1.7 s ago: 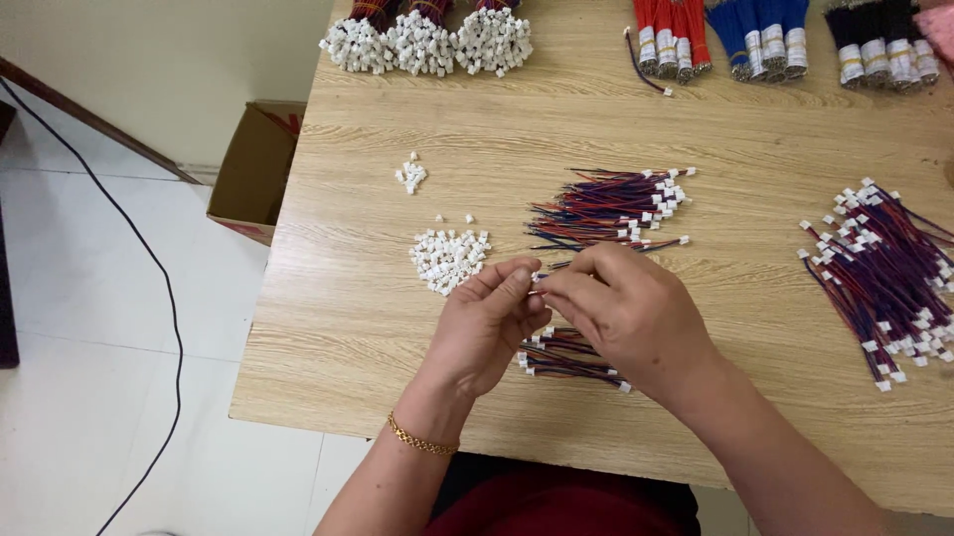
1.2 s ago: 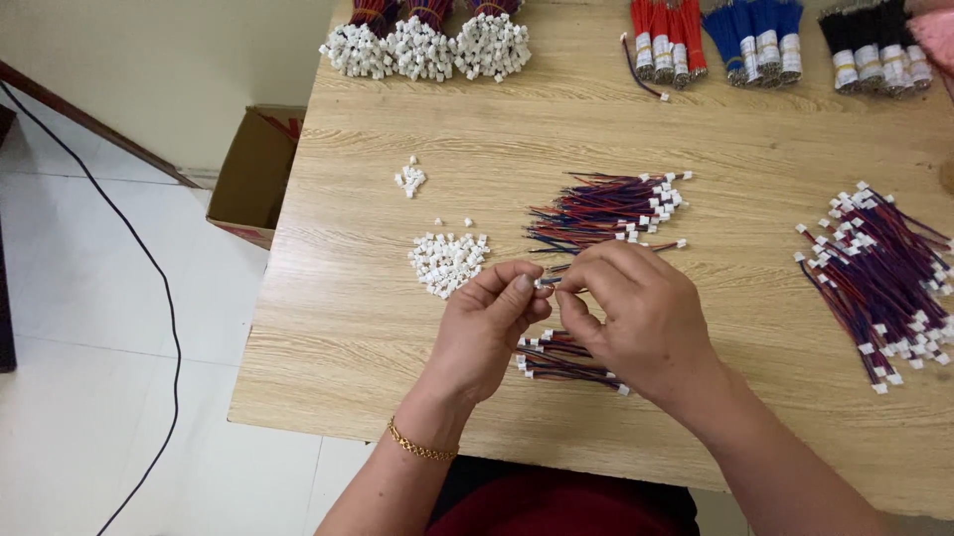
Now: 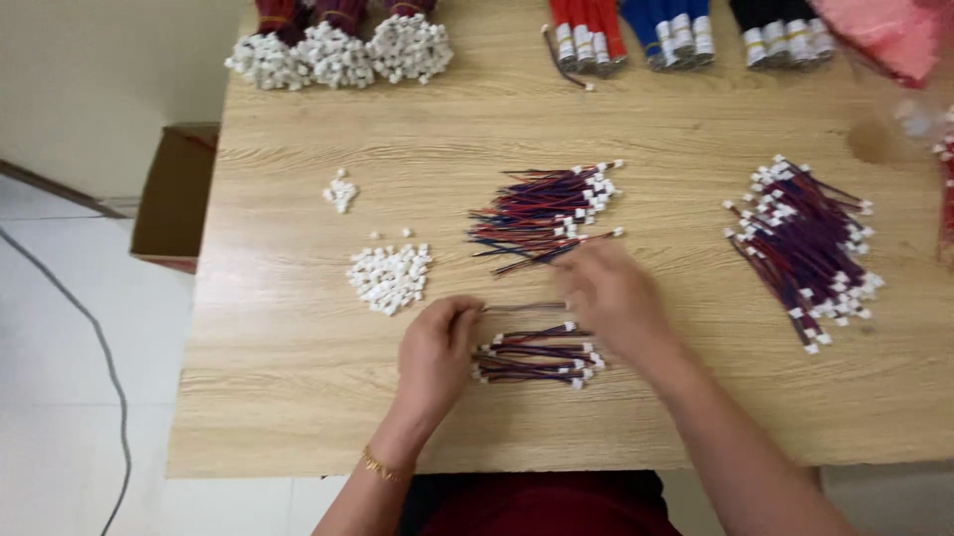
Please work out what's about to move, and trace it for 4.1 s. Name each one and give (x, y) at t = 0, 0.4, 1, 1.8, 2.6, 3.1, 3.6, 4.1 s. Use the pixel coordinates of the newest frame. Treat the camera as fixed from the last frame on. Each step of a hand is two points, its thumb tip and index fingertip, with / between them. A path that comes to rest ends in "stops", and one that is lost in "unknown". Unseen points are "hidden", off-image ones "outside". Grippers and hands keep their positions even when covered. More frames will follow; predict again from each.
red, blue and black cable with white plugs: (525, 307) (496, 341) stops
red, blue and black cable with white plugs: (555, 252) (554, 249) (533, 276) (455, 309) (466, 307) (462, 306) (455, 310) (455, 309)
left hand: (478, 312)/(483, 306) (483, 302)/(488, 287) (567, 259)/(577, 245) (486, 286)/(482, 307) (479, 286)/(485, 280) (469, 281)/(480, 280) (474, 280)/(485, 280) (478, 281)/(486, 281)
right hand: (573, 281)/(563, 267) (616, 251)/(615, 241) (571, 251)/(567, 237) (538, 268)/(535, 248) (514, 289)/(509, 291) (504, 283)/(502, 287) (498, 284)/(495, 282) (497, 290)/(501, 289)

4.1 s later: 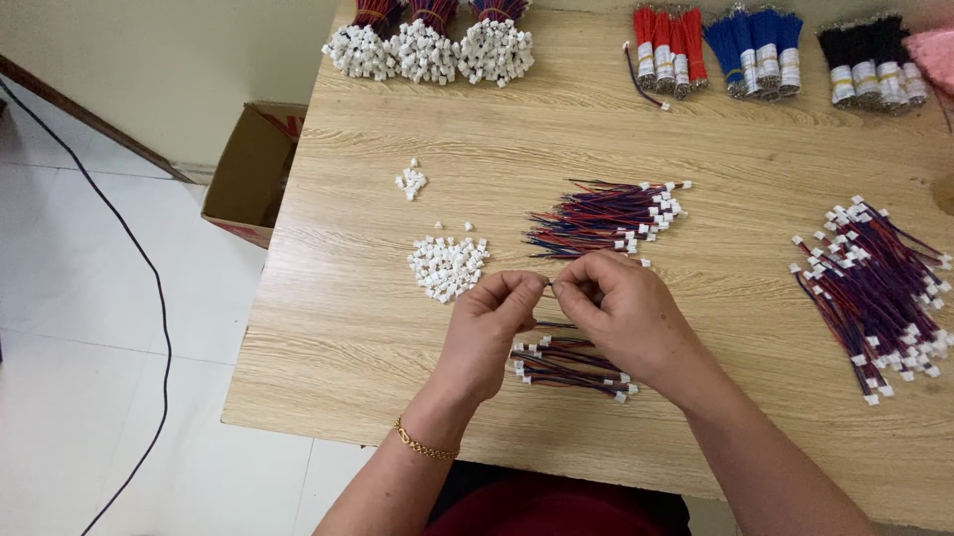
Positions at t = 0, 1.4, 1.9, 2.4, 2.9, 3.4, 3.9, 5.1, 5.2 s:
small white connector housing: (468, 225) (542, 284) (538, 285) (538, 288) (540, 288) (540, 292) (537, 291) (530, 288) (529, 290)
left hand: (537, 278)/(543, 280) (531, 282)/(541, 269) (527, 287)/(537, 273) (531, 285)/(537, 273) (530, 286)/(541, 276) (535, 290)/(540, 278) (532, 287)/(538, 276) (522, 287)/(532, 278) (521, 288)/(532, 278)
right hand: (557, 289)/(560, 289) (566, 294)/(568, 297) (557, 297)/(563, 298) (559, 297)/(565, 298) (561, 297)/(567, 295) (558, 297)/(564, 299) (553, 298)/(557, 301) (550, 311)/(546, 310) (549, 309)/(547, 310)

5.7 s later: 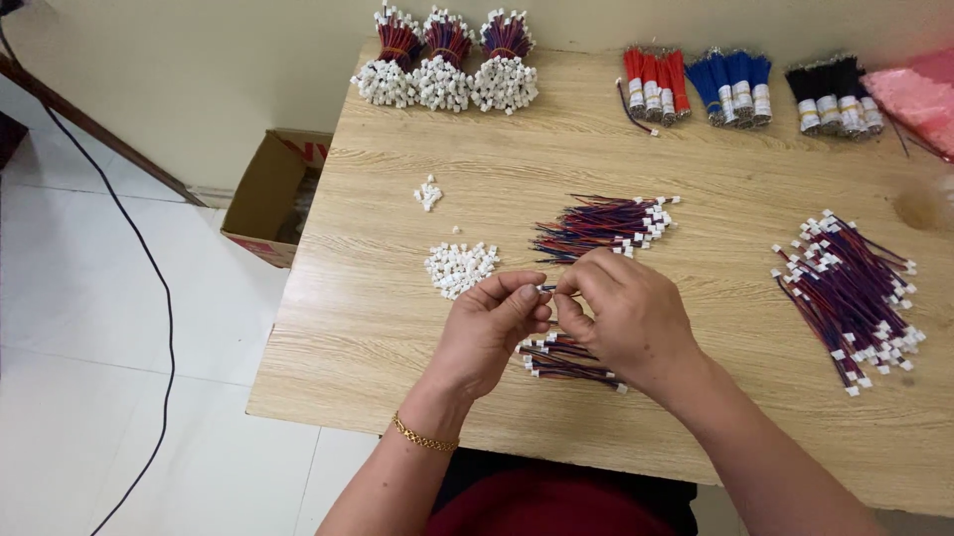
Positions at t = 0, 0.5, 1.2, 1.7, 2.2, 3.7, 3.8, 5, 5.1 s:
red, blue and black cable with white plugs: (555, 290) (550, 314) (574, 329) stops
red, blue and black cable with white plugs: hidden (599, 258) (597, 258) (623, 262) (605, 263) (577, 289) (575, 287) (564, 270) (564, 271)
small white connector housing: (538, 289) hidden hidden hidden (530, 319) stops
left hand: (534, 289)/(542, 278) (543, 313)/(547, 303) (576, 277)/(579, 243) (604, 272)/(611, 273) (550, 282)/(552, 296) (557, 281)/(558, 284) (555, 280)/(557, 283) (456, 237)/(453, 232) (459, 237)/(456, 229)
right hand: (566, 289)/(568, 294) (560, 313)/(567, 313) (648, 275)/(646, 265) (641, 265)/(638, 257) (648, 273)/(650, 248) (581, 293)/(582, 299) (581, 290)/(580, 298) (564, 280)/(563, 283) (564, 278)/(565, 283)

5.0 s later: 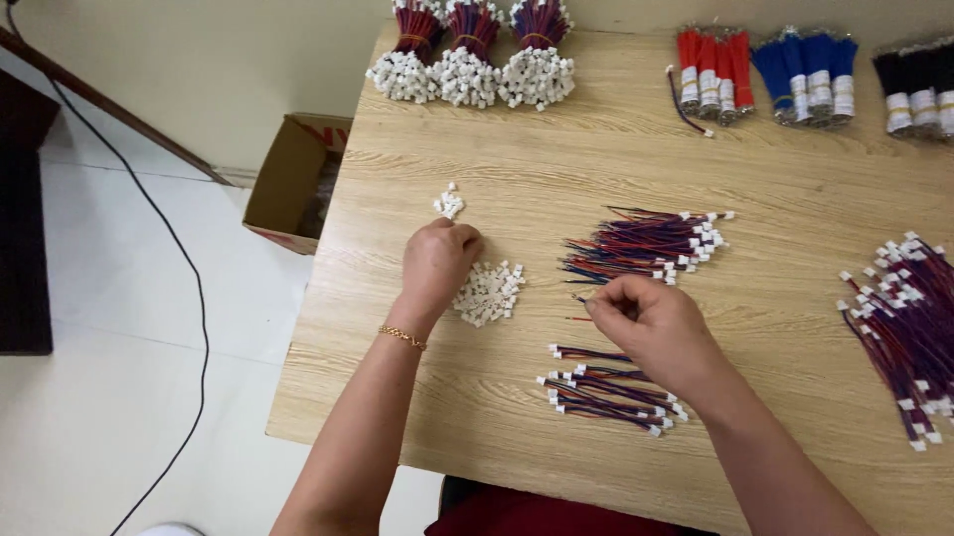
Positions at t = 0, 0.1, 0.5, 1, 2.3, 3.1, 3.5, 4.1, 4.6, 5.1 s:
red, blue and black cable with white plugs: (596, 305) (596, 305) (594, 328) (598, 341) (611, 354) stops
small white connector housing: hidden hidden (556, 311) (576, 338) (590, 344) (594, 347) (595, 351) (600, 352) stops
left hand: (478, 246)/(476, 240) (482, 247)/(479, 238) (556, 318)/(557, 297) (568, 337)/(574, 320) (577, 339)/(585, 327) (583, 342)/(589, 330) (583, 346)/(589, 333) (589, 349)/(594, 337) (593, 351)/(597, 339) (598, 352)/(602, 341)
right hand: (596, 313)/(594, 316) (596, 311)/(596, 315) (593, 331)/(596, 331) (600, 348)/(605, 347) (614, 363)/(620, 364) (618, 362)/(624, 364) (617, 366)/(624, 366) stops

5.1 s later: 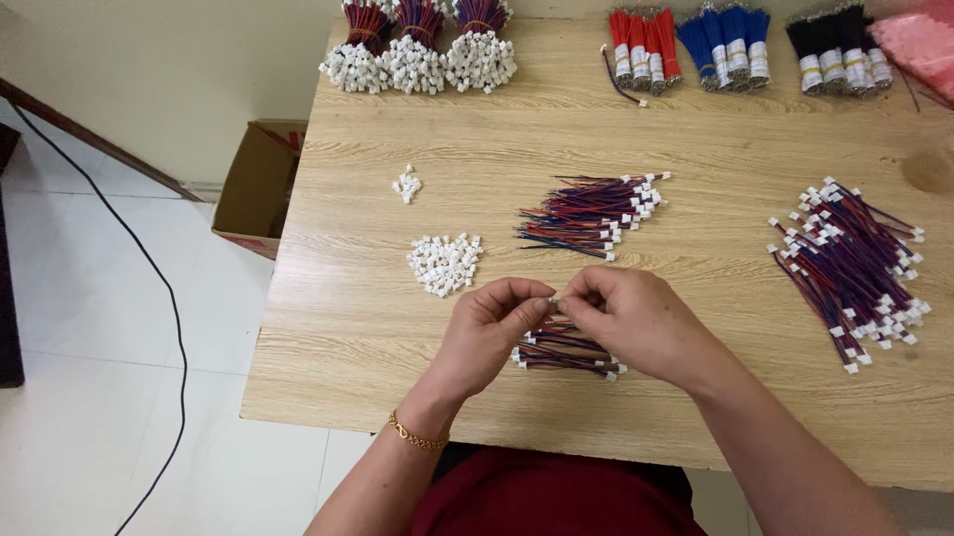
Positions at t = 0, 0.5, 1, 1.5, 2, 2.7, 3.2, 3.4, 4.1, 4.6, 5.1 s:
red, blue and black cable with white plugs: (560, 304) (559, 302) (561, 303) (559, 309) (558, 318) (548, 282) (550, 288) stops
small white connector housing: (552, 302) hidden hidden hidden hidden (523, 277) (533, 283) (534, 285) stops
left hand: (547, 300)/(551, 291) (548, 297)/(548, 287) (541, 301)/(546, 297) (544, 302)/(546, 304) (549, 305)/(551, 309) (515, 279)/(523, 267) (524, 286)/(533, 272) (524, 286)/(533, 274) (536, 280)/(541, 286) (525, 279)/(531, 276) (524, 281)/(534, 278)
right hand: (567, 310)/(570, 312) (569, 308)/(566, 310) (568, 312)/(567, 312) (565, 312)/(563, 311) (564, 322)/(564, 317) (547, 284)/(549, 283) (553, 287)/(555, 292) (556, 290)/(558, 296) (554, 286)/(552, 285) (561, 290)/(561, 292) (552, 294)/(559, 298)

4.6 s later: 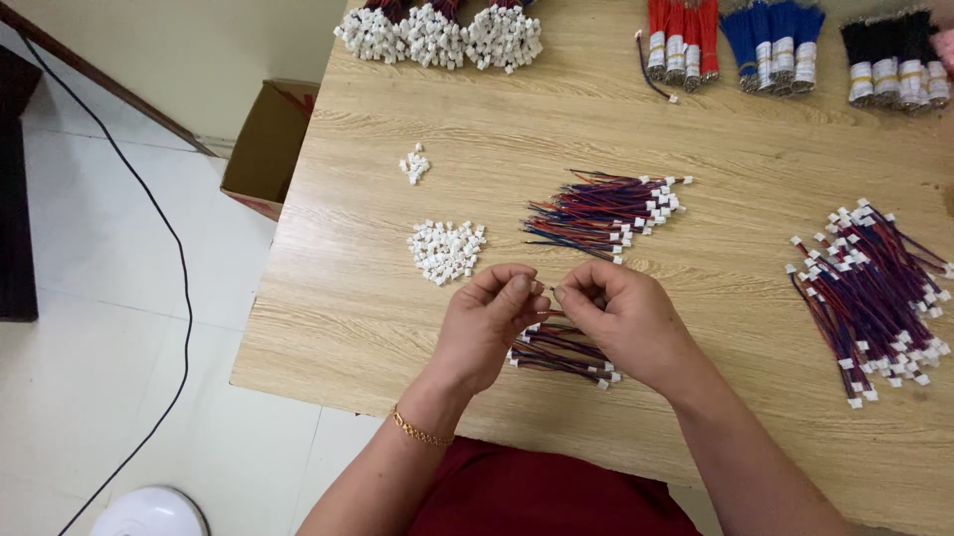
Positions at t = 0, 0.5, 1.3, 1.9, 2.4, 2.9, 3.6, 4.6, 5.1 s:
red, blue and black cable with white plugs: (558, 292) (553, 296) (551, 298) (545, 298) (551, 293) (553, 292) (544, 309) (557, 312) (566, 313)
red, blue and black cable with white plugs: (571, 246) (571, 246) (571, 246) (571, 246) (571, 246) (571, 246) (571, 246) (621, 279) (605, 285)
left hand: (524, 278)/(532, 275) (524, 280)/(535, 278) (531, 292)/(538, 283) (533, 294)/(539, 285) (528, 282)/(538, 275) (533, 285)/(542, 279) (529, 309)/(534, 301) (614, 289)/(621, 265) (539, 293)/(539, 309)
right hand: (560, 295)/(560, 296) (550, 298)/(557, 302) (552, 302)/(561, 302) (549, 302)/(550, 302) (548, 302)/(550, 305) (561, 295)/(567, 302) (559, 313)/(556, 302) (629, 293)/(629, 281) (673, 284)/(677, 271)

